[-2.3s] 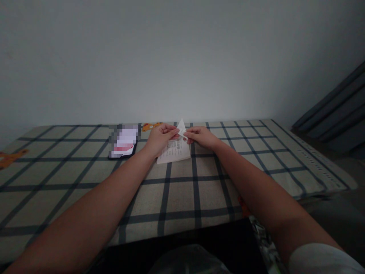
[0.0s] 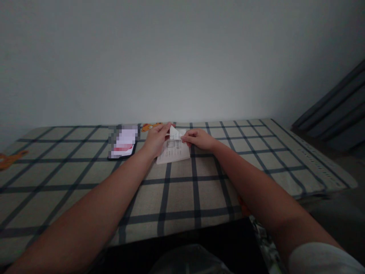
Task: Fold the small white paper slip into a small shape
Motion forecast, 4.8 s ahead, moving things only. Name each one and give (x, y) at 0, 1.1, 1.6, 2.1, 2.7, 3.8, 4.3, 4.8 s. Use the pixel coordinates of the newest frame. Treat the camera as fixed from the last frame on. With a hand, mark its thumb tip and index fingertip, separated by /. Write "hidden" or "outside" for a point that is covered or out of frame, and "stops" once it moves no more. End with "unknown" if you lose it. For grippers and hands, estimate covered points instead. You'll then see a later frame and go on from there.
left hand: (174, 123)/(174, 128) (182, 133)/(181, 131) (184, 135)/(184, 132) (180, 135)/(182, 128) (184, 137)/(182, 129) (183, 134)/(183, 134) (182, 134)/(182, 133) (179, 130)/(179, 131)
right hand: (181, 138)/(186, 144) (182, 135)/(182, 133) (183, 136)/(182, 133) (187, 132)/(184, 131) (184, 134)/(182, 130) (183, 134)/(183, 132) (182, 137)/(185, 138) (183, 132)/(186, 133)

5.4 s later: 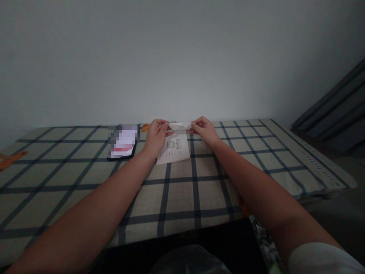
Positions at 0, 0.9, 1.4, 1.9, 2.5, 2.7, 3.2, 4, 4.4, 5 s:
left hand: (170, 121)/(167, 124) (182, 133)/(178, 125) (182, 135)/(180, 127) (183, 138)/(182, 129) (183, 137)/(181, 134) (183, 136)/(180, 137) (182, 132)/(181, 136) (182, 136)/(177, 144) (181, 133)/(178, 140) (177, 127)/(178, 136)
right hand: (189, 124)/(194, 124) (188, 129)/(192, 127) (184, 135)/(184, 134) (184, 134)/(186, 131) (184, 133)/(187, 131) (183, 137)/(184, 130) (184, 138)/(182, 128) (182, 139)/(186, 141) (182, 139)/(181, 139) (183, 136)/(190, 140)

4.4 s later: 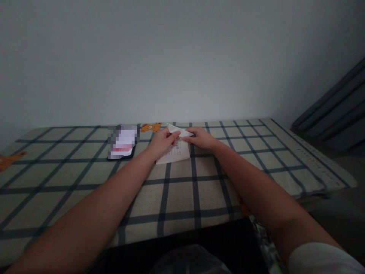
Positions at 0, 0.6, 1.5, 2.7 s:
left hand: (181, 133)/(178, 140) (177, 127)/(178, 136) (181, 134)/(182, 133) (182, 138)/(183, 130)
right hand: (182, 139)/(180, 139) (183, 136)/(190, 139) stops

